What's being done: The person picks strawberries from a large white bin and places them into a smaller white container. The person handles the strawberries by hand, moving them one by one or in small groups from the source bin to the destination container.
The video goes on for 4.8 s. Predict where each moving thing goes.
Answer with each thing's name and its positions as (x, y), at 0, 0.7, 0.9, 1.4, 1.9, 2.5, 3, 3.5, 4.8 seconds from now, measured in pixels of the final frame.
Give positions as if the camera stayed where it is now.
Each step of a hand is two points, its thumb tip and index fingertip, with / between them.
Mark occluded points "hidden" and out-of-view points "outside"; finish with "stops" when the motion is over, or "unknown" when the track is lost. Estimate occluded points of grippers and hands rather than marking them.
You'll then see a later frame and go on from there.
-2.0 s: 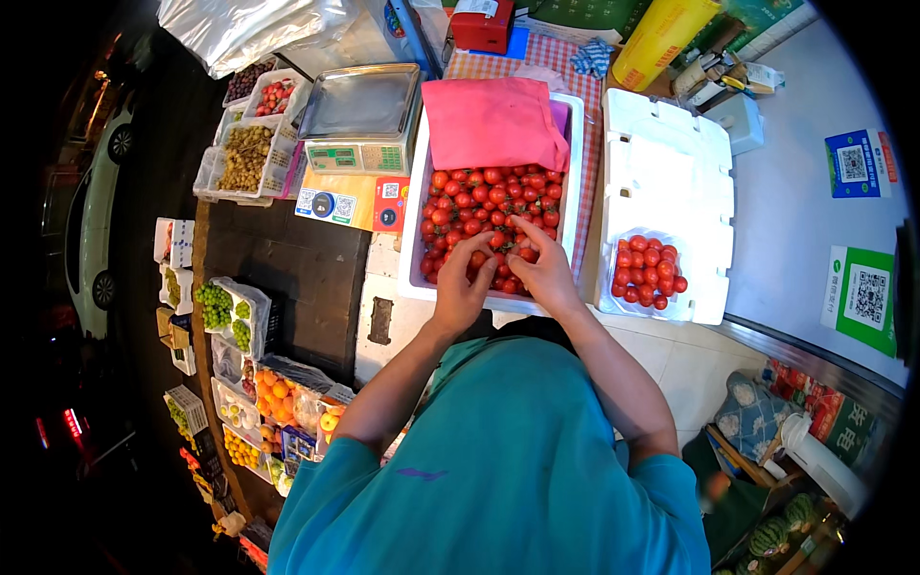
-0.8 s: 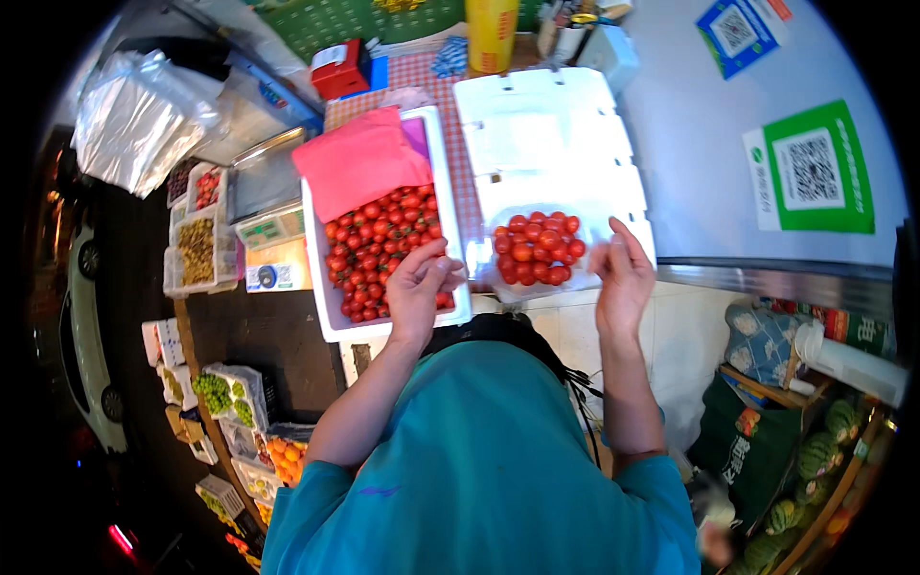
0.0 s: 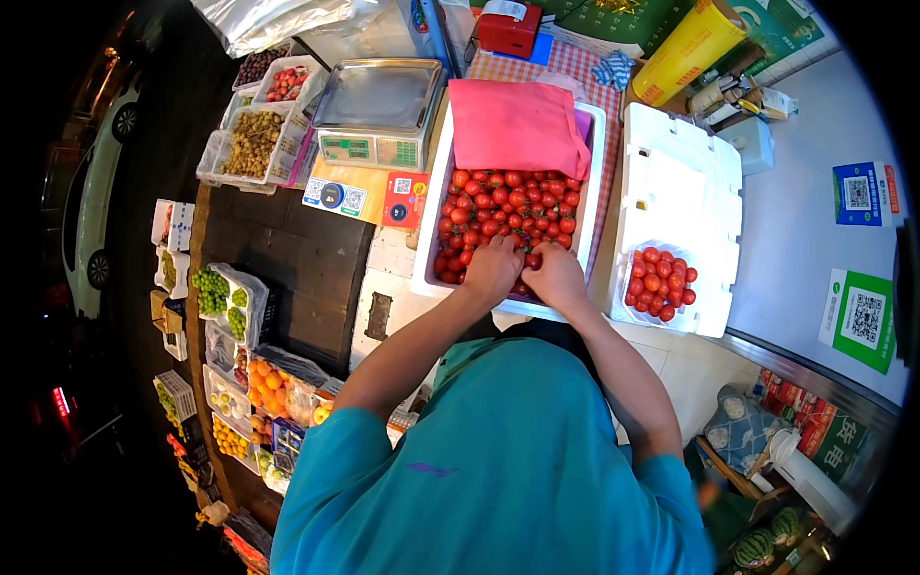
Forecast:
handful of cherry tomatoes: (533, 260) (546, 247) (549, 254) (547, 256) hidden hidden (528, 261) stops
left hand: (512, 264)/(511, 258) (505, 254)/(513, 242) (499, 251)/(509, 246) (526, 259)/(526, 248) (490, 241)/(485, 242) (489, 253)/(490, 245) (496, 254)/(503, 245) (506, 242)/(518, 247) (512, 258)/(510, 243)
right hand: (533, 267)/(540, 249) (545, 255)/(548, 238) (547, 256)/(550, 240) (560, 244)/(545, 251) (534, 260)/(531, 255) (520, 269)/(515, 266) (525, 250)/(515, 258) (528, 255)/(516, 263) (530, 262)/(521, 236)

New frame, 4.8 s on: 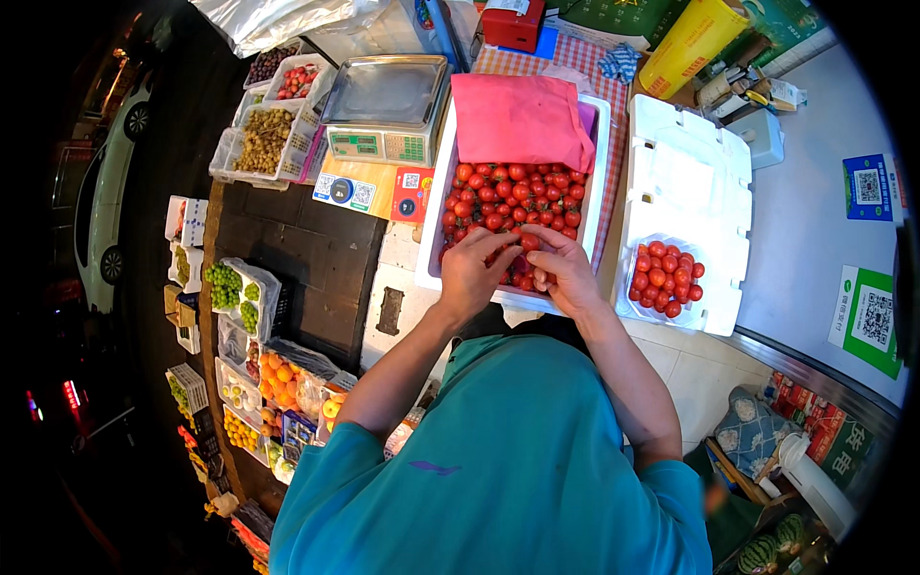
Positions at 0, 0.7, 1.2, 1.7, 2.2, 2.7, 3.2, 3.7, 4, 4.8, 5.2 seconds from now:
handful of cherry tomatoes: hidden hidden hidden hidden hidden hidden (471, 259) (502, 264) (437, 264) (492, 262) (497, 258)
left hand: (514, 250)/(512, 235) (490, 244)/(484, 242) (478, 292)/(465, 289) (450, 192)/(438, 179) (471, 157)/(471, 154) (462, 238)/(455, 231) (492, 264)/(482, 243) (511, 268)/(505, 244) (428, 239)/(448, 241) (506, 271)/(504, 242) (495, 245)/(513, 240)
right hand: (532, 255)/(524, 229) (548, 245)/(533, 231) (551, 275)/(553, 273) (547, 280)/(553, 278) (552, 281)/(555, 274) (536, 264)/(547, 253) (529, 250)/(528, 238) (535, 234)/(519, 244) (542, 236)/(546, 237) (511, 259)/(514, 278) (552, 236)/(530, 253)

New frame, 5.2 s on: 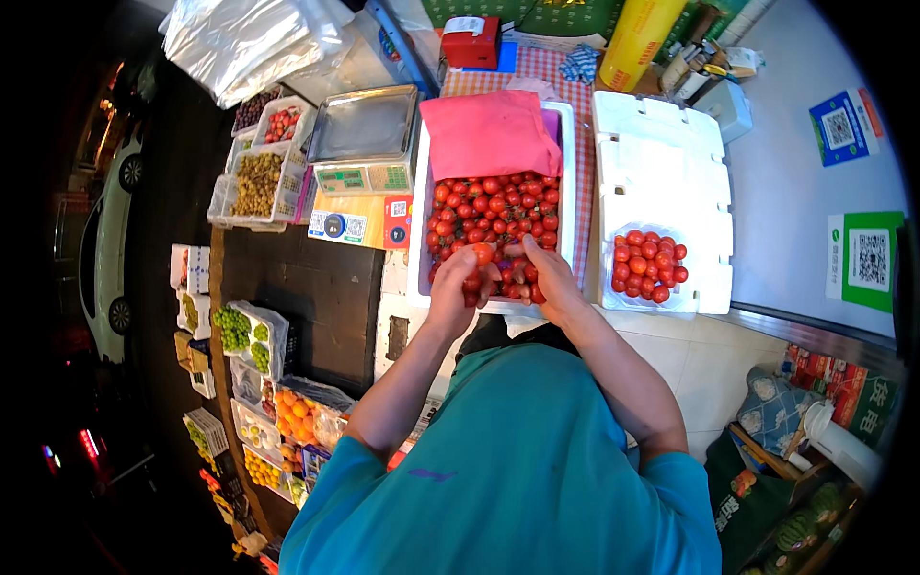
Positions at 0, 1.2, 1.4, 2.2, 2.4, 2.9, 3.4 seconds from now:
handful of cherry tomatoes: (477, 269) (635, 239) hidden hidden hidden hidden hidden
left hand: (471, 256)/(489, 250) (631, 220)/(626, 210) (601, 213)/(599, 200) (462, 251)/(462, 242) (469, 255)/(468, 244) (476, 274)/(470, 257) (469, 263)/(459, 251)
right hand: (526, 240)/(509, 260) (703, 261)/(692, 249) (702, 260)/(695, 248) (491, 266)/(493, 252) (493, 256)/(496, 244) (487, 259)/(490, 252) (483, 246)/(482, 236)

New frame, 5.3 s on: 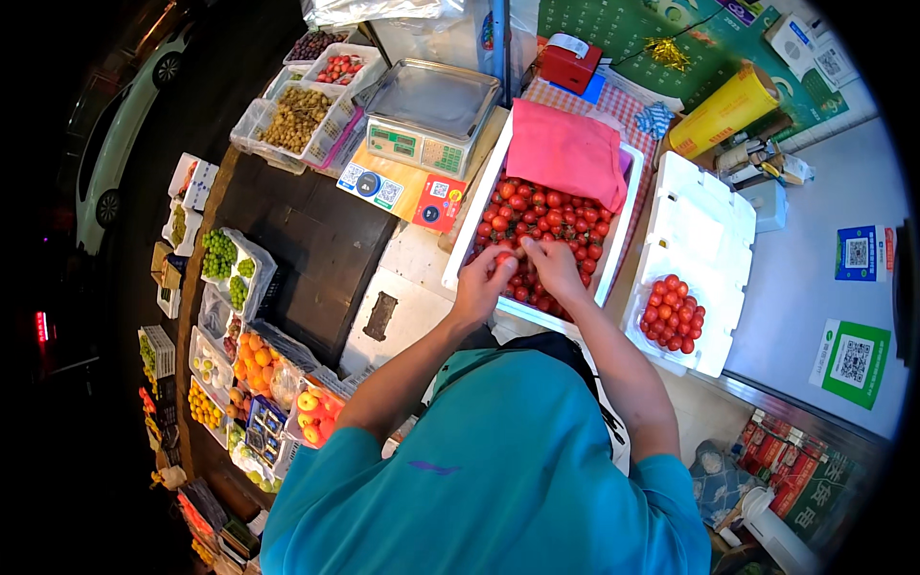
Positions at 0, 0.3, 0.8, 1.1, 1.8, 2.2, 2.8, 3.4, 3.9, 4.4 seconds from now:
handful of cherry tomatoes: (503, 260) (491, 279) (517, 254) (513, 267) (512, 268) (511, 269) (512, 280) (495, 304) (505, 303) (510, 305)
left hand: (515, 260)/(517, 255) (488, 249)/(501, 269) (524, 252)/(532, 244) (510, 243)/(527, 245) (490, 266)/(491, 265) (527, 274)/(527, 247) (508, 255)/(520, 265) (491, 261)/(506, 283) (503, 260)/(518, 281) (513, 266)/(525, 281)
right hand: (521, 244)/(526, 256) (544, 219)/(550, 215) (538, 238)/(531, 263) (537, 247)/(527, 256) (526, 250)/(527, 235) (539, 257)/(521, 253) (538, 254)/(539, 246) (562, 236)/(543, 248) (568, 234)/(556, 265) (573, 246)/(557, 274)

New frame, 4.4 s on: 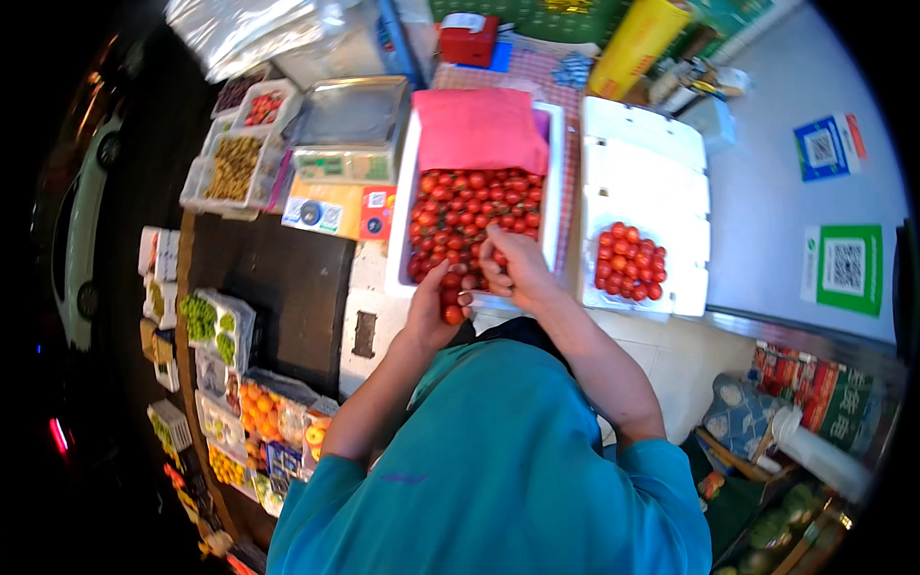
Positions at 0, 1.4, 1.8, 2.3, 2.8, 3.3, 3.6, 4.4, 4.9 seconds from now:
clear plastic tray of cherry tomatoes: (628, 263) (628, 263) (628, 263) (624, 263) (620, 259) (553, 221) (432, 237) (418, 237) (406, 236)
handful of cherry tomatoes: (451, 298) (629, 250) hidden hidden hidden hidden hidden hidden hidden
left hand: (444, 259)/(461, 269) (623, 290)/(634, 244) (623, 281)/(623, 234) (584, 245)/(571, 230) (586, 235)/(577, 249) (502, 203)/(497, 218) (390, 227)/(391, 236) (373, 231)/(377, 239) (365, 224)/(369, 233)
right hand: (493, 222)/(484, 255) (660, 225)/(652, 224) (682, 241)/(678, 235) (665, 269)/(666, 264) (659, 253)/(657, 263) (604, 215)/(603, 227) (478, 227)/(483, 236) (429, 210)/(430, 190) (449, 232)/(456, 235)

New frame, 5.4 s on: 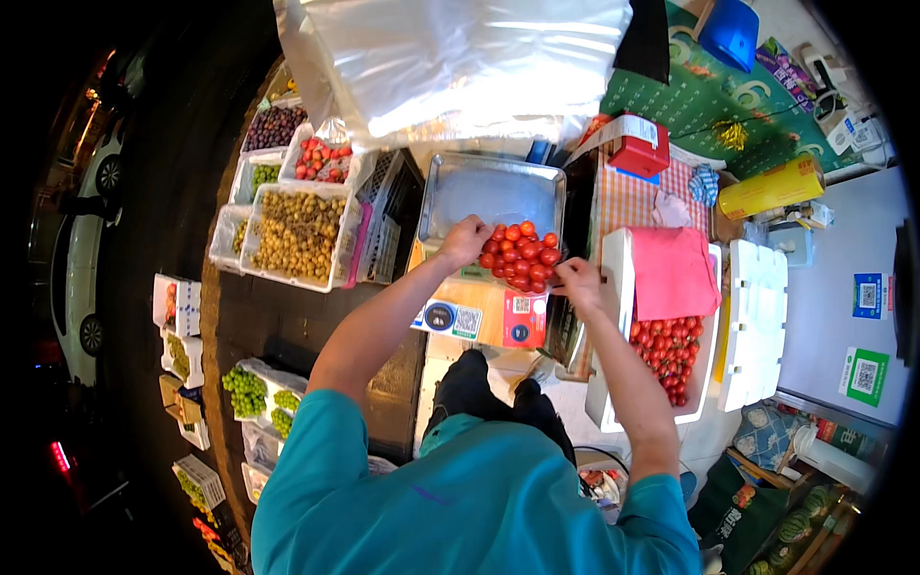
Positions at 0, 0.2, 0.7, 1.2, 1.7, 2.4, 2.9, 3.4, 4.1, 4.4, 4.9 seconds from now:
clear plastic tray of cherry tomatoes: (519, 256) (500, 234) (501, 219) stops
handful of cherry tomatoes: hidden hidden hidden hidden (632, 381) (671, 379) (669, 367) (684, 380) (693, 374) (703, 373) (752, 333)
left hand: (493, 226)/(484, 233) (486, 199)/(475, 203) (467, 184)/(464, 180) (535, 357)/(534, 354) (589, 391)/(587, 384) (644, 374)/(643, 365) (653, 358)/(646, 363) (690, 380)/(688, 367) (682, 363)/(682, 364) (680, 363)/(681, 364) (709, 345)/(707, 354)
right hand: (558, 266)/(557, 270) (526, 251)/(526, 255) (516, 274)/(511, 278) (640, 376)/(648, 368) (627, 389)/(633, 378) (687, 370)/(676, 369) (671, 370)/(662, 358) (677, 385)/(682, 368) (695, 377)/(687, 362) (708, 378)/(700, 361) (749, 339)/(746, 333)

